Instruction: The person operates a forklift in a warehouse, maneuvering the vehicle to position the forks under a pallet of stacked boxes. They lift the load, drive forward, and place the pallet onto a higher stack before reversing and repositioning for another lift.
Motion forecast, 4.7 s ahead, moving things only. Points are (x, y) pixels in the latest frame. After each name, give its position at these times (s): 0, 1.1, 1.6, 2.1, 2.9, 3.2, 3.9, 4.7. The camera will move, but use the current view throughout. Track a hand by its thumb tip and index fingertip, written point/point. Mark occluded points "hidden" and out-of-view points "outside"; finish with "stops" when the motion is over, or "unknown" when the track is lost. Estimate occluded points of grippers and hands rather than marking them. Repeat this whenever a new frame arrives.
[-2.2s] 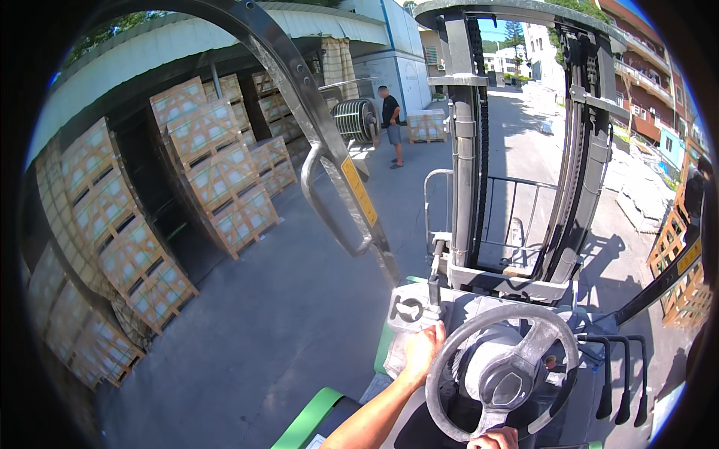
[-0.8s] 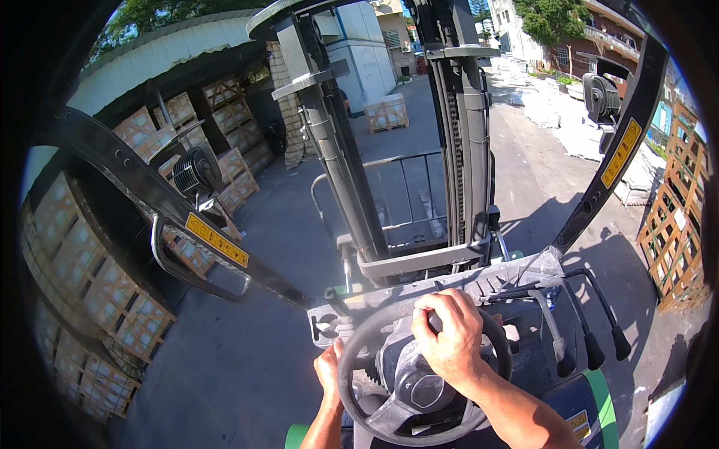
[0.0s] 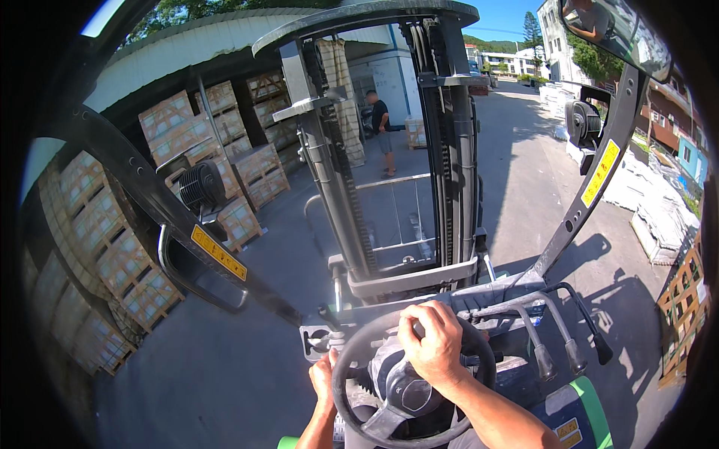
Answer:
black steering wheel with spinner knob: (413, 379) (491, 334) (493, 328) (505, 307) (510, 268) (512, 263) (509, 264) (515, 248)
left hand: (332, 350)/(339, 362) (409, 338)/(412, 350) (422, 338)/(426, 342) (444, 321)/(450, 328) (476, 282)/(478, 290) (478, 275)/(481, 282) (475, 274)/(477, 290) (488, 262)/(491, 274)
right hand: (406, 318)/(409, 315) (506, 264)/(509, 259) (507, 252)/(509, 247) (519, 237)/(521, 232) (518, 203)/(520, 200) (518, 198)/(519, 194) (526, 200)/(527, 194) (522, 215)/(521, 209)

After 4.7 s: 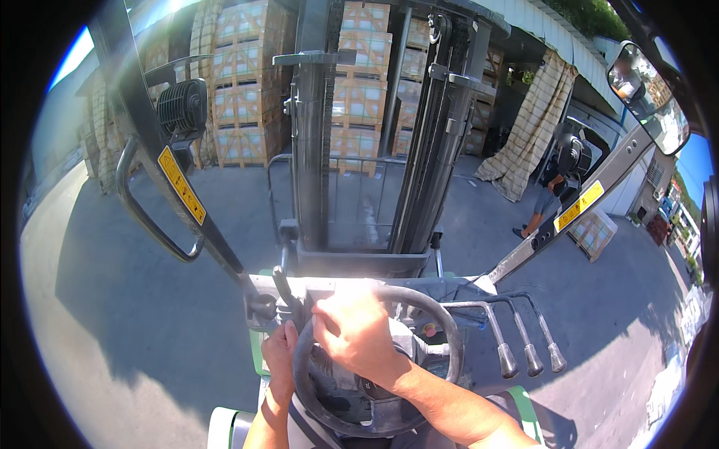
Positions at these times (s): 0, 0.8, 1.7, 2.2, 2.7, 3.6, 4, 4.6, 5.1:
black steering wheel with spinner knob: (377, 361) (393, 352) (392, 346) (387, 347) (377, 326) stops
left hand: (288, 322)/(291, 337) (294, 319)/(295, 332) (296, 314)/(296, 325) (289, 312)/(292, 327) (281, 315)/(286, 330) (279, 319)/(283, 325) (278, 308)/(282, 326) (277, 305)/(283, 322) (280, 317)/(287, 327)
right hand: (322, 326)/(321, 318) (427, 309)/(431, 302) (412, 415)/(420, 406) (387, 397)/(391, 387) (505, 344)/(507, 334) (501, 363)/(502, 351) (499, 362)/(501, 350) (498, 358)/(499, 347) (501, 356)/(500, 344)

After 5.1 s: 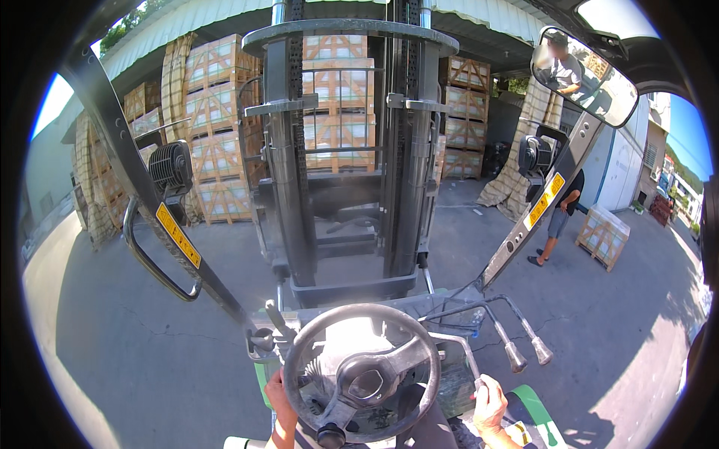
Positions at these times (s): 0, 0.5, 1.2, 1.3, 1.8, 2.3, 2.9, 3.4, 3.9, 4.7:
first hydraulic lever with black grip: (482, 391) (485, 373) (486, 378) (487, 378) (490, 376) (493, 375) (495, 373) (496, 369) (498, 366) (499, 337)
right hand: (485, 388)/(484, 377) (484, 370)/(486, 361) (490, 379)/(489, 367) (490, 379)/(489, 367) (496, 376)/(494, 364) (499, 375)/(496, 364) (500, 373)/(497, 362) (503, 369)/(500, 358) (502, 366)/(503, 353) (502, 335)/(500, 326)

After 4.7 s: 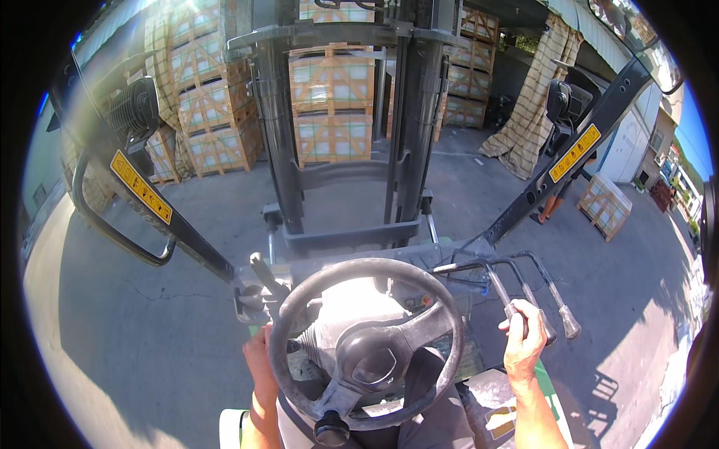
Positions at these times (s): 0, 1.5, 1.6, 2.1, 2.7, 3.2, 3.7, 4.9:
left hand: (273, 327)/(274, 337) (266, 311)/(271, 331) (265, 310)/(270, 330) (264, 310)/(267, 325) (264, 309)/(268, 323) (262, 309)/(270, 323) (264, 308)/(271, 326) (270, 308)/(276, 324)
right hand: (517, 315)/(516, 304) (310, 448)/(297, 436) (313, 442)/(302, 433) (297, 428)/(296, 424) (347, 278)/(351, 270) (360, 438)/(360, 436) (431, 300)/(434, 294) (441, 303)/(445, 298)

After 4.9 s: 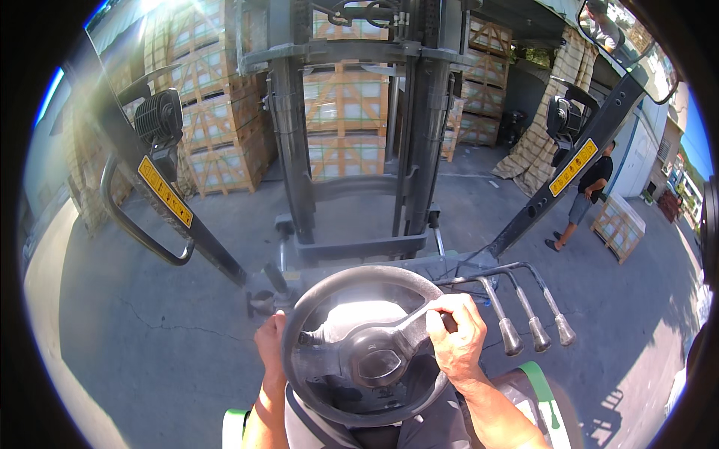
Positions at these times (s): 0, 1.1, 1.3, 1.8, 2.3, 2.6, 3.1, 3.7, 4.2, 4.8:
black steering wheel with spinner knob: (368, 346) (378, 342) (373, 341) (383, 342) (389, 341) (388, 339) (390, 337) (395, 337) (398, 336) (399, 329)
second hydraulic lever with black grip: (539, 333) (539, 333) (539, 333) (539, 333) (539, 333) (539, 333) (539, 333) (539, 333) (539, 333) (549, 313)
left hand: (279, 314)/(283, 330) (285, 315)/(289, 327) (284, 312)/(287, 323) (290, 312)/(295, 325) (294, 311)/(297, 326) (294, 309)/(299, 323) (294, 308)/(299, 326) (302, 309)/(307, 328) (301, 309)/(307, 327) (299, 305)/(305, 322)
right hand: (432, 313)/(436, 308) (319, 422)/(314, 415) (287, 385)/(286, 376) (326, 292)/(328, 282) (335, 287)/(337, 283) (320, 294)/(322, 289) (290, 362)/(291, 355) (320, 410)/(321, 405) (352, 415)/(346, 396) (527, 314)/(528, 309)

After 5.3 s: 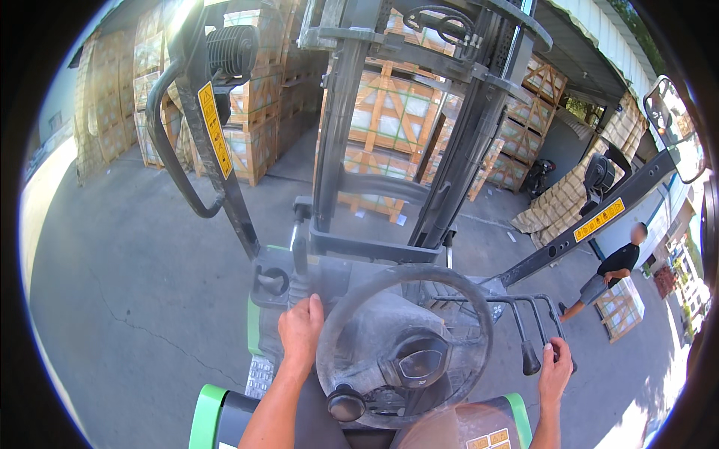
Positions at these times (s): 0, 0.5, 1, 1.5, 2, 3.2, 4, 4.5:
black steering wheel with spinner knob: (404, 347) (404, 347) (404, 347) (404, 347) (404, 347) (376, 336) (402, 337) (403, 336)
second hydraulic lever with black grip: (554, 355) (539, 376) (536, 379) (536, 377) (553, 350) (573, 354) stops
left hand: (314, 296)/(313, 311) (313, 296)/(314, 312) (314, 295)/(313, 311) (314, 293)/(313, 310) (308, 320)/(309, 336) (291, 322)/(293, 330) (306, 320)/(310, 328) (308, 321)/(313, 328)
right hand: (549, 348)/(551, 342) (536, 370)/(536, 369) (533, 376)/(531, 374) (534, 374)/(533, 372) (550, 343)/(553, 337) (312, 399)/(319, 389) (428, 421)/(438, 412) (490, 339)/(501, 333)

